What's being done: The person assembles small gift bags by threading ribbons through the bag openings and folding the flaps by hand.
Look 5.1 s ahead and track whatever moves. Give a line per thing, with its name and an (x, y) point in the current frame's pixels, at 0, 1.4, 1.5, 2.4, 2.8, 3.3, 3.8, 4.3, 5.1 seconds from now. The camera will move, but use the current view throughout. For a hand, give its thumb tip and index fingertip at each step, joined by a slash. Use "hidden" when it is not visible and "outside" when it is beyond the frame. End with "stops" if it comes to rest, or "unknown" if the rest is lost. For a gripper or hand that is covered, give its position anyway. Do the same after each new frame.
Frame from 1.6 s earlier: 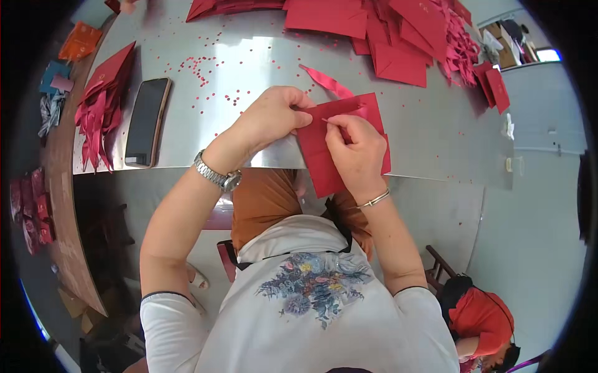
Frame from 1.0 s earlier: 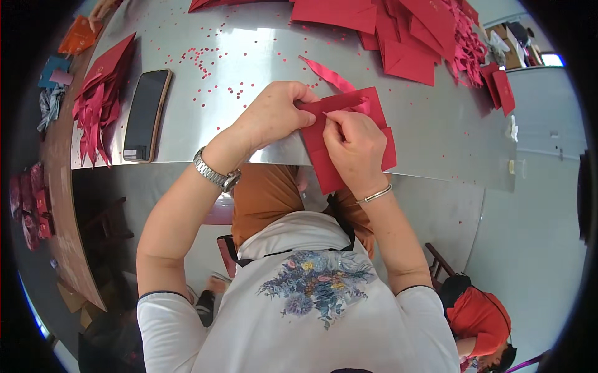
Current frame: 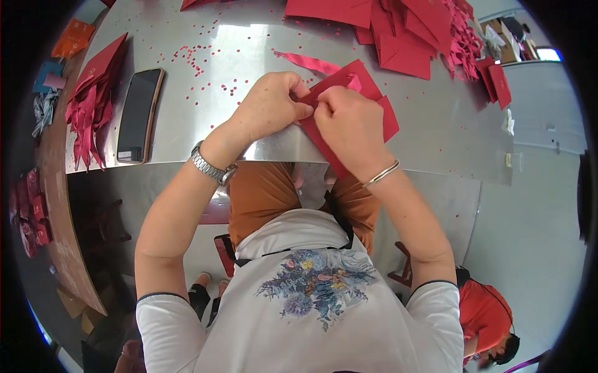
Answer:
red gift bag with gold logo: (348, 114) (349, 112) (349, 112) (348, 110) (348, 110) (382, 127) (369, 109) (365, 105) (373, 114)
pink satin ribbon: (336, 74) (361, 106) (361, 106) (316, 88) (308, 89) (302, 84) (325, 46) stops
left hand: (303, 110)/(299, 104) (303, 98)/(307, 96) (302, 97)/(306, 96) (290, 68)/(287, 63) (277, 55)/(274, 51) (230, 37)/(230, 22) (327, 95)/(329, 76) (323, 77)/(320, 59) (369, 79)/(369, 67)
right hand: (321, 105)/(328, 109) (357, 151)/(381, 120) (354, 151)/(379, 118) (343, 157)/(364, 121) (346, 155)/(366, 121) (381, 157)/(387, 127) (515, 319)/(527, 317) (482, 364)/(487, 366) (428, 37)/(422, 28)

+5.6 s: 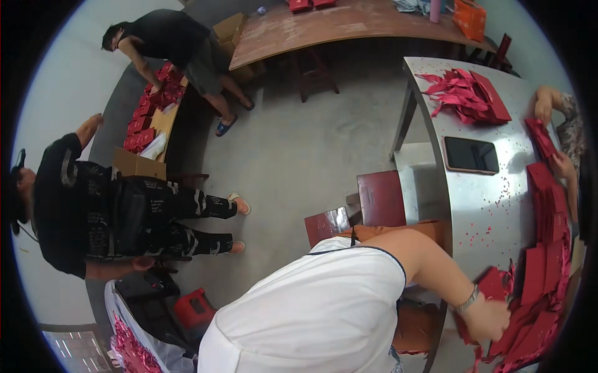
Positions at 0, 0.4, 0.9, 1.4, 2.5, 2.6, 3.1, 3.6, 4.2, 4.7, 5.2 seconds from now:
red gift bag with gold logo: (484, 294) (484, 294) (484, 294) (484, 294) (465, 293) (465, 294) (463, 294) (466, 292) (461, 293) stops
pink satin ribbon: hidden hidden hidden (453, 362) (461, 345) (461, 345) (473, 337) (461, 350) (473, 341) (480, 319) (485, 296)
left hand: (480, 339)/(486, 334) (472, 338)/(473, 340) (480, 350)/(484, 350) (463, 298)/(472, 300) (487, 287)/(493, 283) (486, 286)/(492, 282) (485, 285)/(492, 283) (488, 285)/(491, 289) (485, 283)/(490, 288) (486, 284)/(491, 284) (491, 286)/(490, 289)
right hand: outside/(475, 369) (478, 340)/(481, 343) (492, 354)/(503, 350) outside (492, 298)/(492, 299) (491, 298)/(491, 298) (490, 296)/(490, 297) (490, 301)/(492, 300) (488, 298)/(489, 300) (492, 291)/(497, 291) (485, 294)/(493, 298)

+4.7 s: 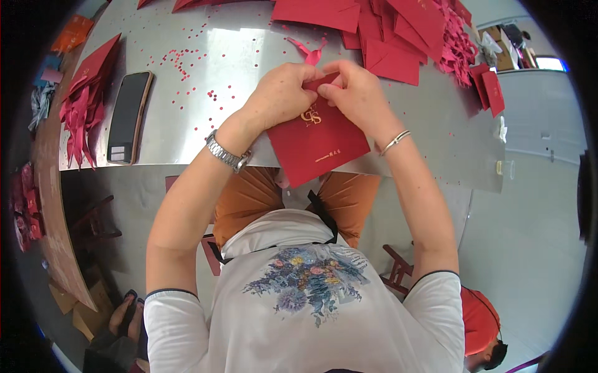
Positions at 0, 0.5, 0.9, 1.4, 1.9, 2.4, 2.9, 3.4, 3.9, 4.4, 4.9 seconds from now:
pink satin ribbon: (364, 101) (332, 91) (328, 92) (333, 98) (362, 109) (367, 109) (352, 103) (350, 108) (341, 119) (337, 96) (334, 92)
left hand: (313, 91)/(318, 81) (315, 90)/(320, 89) (255, 63)/(257, 60) (285, 115)/(284, 100) (283, 102)/(281, 95) (280, 104)/(281, 98) stops
right hand: (327, 84)/(330, 75) (324, 102)/(335, 86) (330, 105)/(335, 88) (335, 105)/(337, 89) (425, 163)/(429, 151) (425, 170)/(429, 162) (390, 155)/(387, 146) (361, 181)/(354, 171) (333, 169)/(331, 164) (298, 105)/(300, 107) (296, 107)/(298, 111)

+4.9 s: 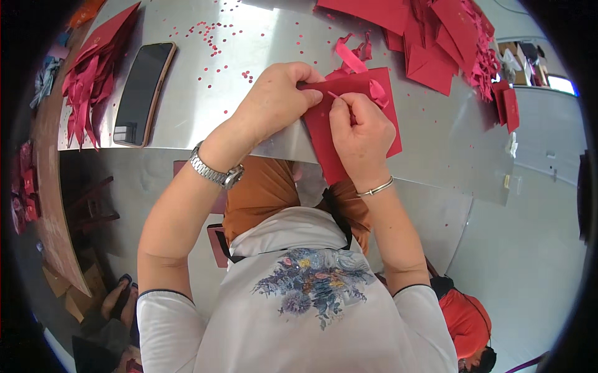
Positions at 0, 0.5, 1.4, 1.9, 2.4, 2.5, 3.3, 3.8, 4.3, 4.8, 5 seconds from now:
red gift bag with gold logo: (349, 123) (361, 112) (354, 109) (354, 114) (344, 115) (345, 115) (345, 109) (326, 143) (403, 164) (503, 119) (498, 94)
pink satin ribbon: (377, 91) (373, 76) (367, 74) (359, 91) (318, 83) (315, 82) (314, 75) (281, 84) (372, 103) (519, 109) (511, 97)
left hand: (316, 97)/(320, 90) (314, 94)/(312, 86) (317, 86)/(320, 88) (306, 88)/(306, 87) (245, 41)/(247, 41) (243, 30)/(243, 31) (293, 98)/(281, 89) (256, 110)/(258, 103) (273, 121)/(270, 99) (332, 142)/(342, 139) (324, 147)/(334, 143)
right hand: (339, 102)/(340, 106) (328, 95)/(338, 102) (331, 94)/(335, 92) (345, 141)/(347, 123) (339, 141)/(394, 98) (340, 142)/(392, 97) (336, 136)/(381, 96) (359, 145)/(358, 130) (413, 176)/(415, 166) (511, 143)/(509, 140) (501, 109)/(505, 121)

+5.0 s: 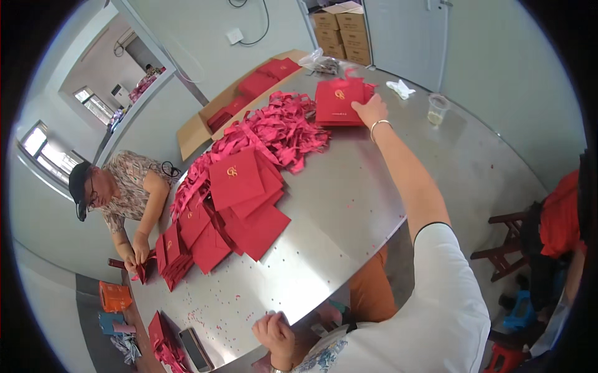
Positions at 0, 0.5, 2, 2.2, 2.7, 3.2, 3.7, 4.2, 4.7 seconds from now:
red gift bag with gold logo: (340, 101) (351, 97) (347, 91) stops
pink satin ribbon: (344, 82) (358, 82) hidden hidden hidden hidden hidden hidden hidden
red gift bag with gold logo: (235, 180) (235, 180) (272, 284) (283, 279) (286, 283) (286, 286) (286, 280) (279, 287) (293, 287)
bunch of pink ribbons: hidden hidden hidden hidden (296, 125) (288, 122) (328, 200) (336, 203) (336, 203)
pink satin ribbon: hidden hidden hidden hidden hidden hidden hidden (357, 225) (302, 247)
left hand: (278, 321)/(279, 316) (278, 326)/(280, 318) (251, 293)/(239, 285) (264, 280)/(250, 270) (270, 281)/(254, 270) (272, 284)/(256, 272) (264, 280)/(250, 268) (254, 288)/(245, 277) (266, 281)/(263, 276)
right hand: (355, 104)/(373, 97) (355, 119)/(352, 99) (300, 290)/(283, 283) (297, 246)/(286, 233) (267, 148)/(278, 135) (288, 111)/(294, 106) (341, 214)/(336, 178) (367, 232)/(374, 225) (310, 257)/(309, 251)

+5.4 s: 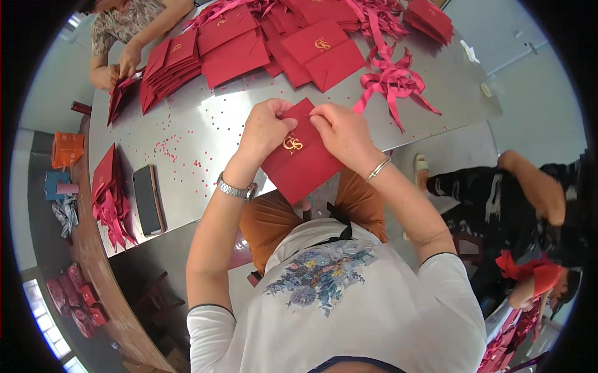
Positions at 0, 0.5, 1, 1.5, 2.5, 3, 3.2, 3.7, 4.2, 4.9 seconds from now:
red gift bag with gold logo: (301, 154) (299, 159) (304, 159) (301, 157) (297, 164) (297, 161) (293, 170) (306, 157) (297, 153) (298, 150)
pink satin ribbon: (361, 104) (363, 106) (363, 105) (360, 107) (365, 110) (369, 111) (367, 116) (291, 114) (308, 119) (315, 121)
left hand: (294, 120)/(290, 112) (293, 125)/(293, 119) (292, 125)/(289, 117) (292, 126)/(292, 118) (279, 130)/(286, 120) (279, 125)/(283, 124) (264, 123)/(267, 123) (254, 134)/(252, 120) (262, 142)/(260, 142) (258, 144)/(259, 141)
right hand: (316, 116)/(319, 113) (303, 120)/(310, 120) (306, 125)/(312, 121) (299, 119)/(307, 118) (287, 127)/(290, 116) (287, 133)/(293, 121) (288, 137)/(290, 125) (306, 123)/(306, 113) (342, 128)/(339, 106) (384, 153)/(366, 135)

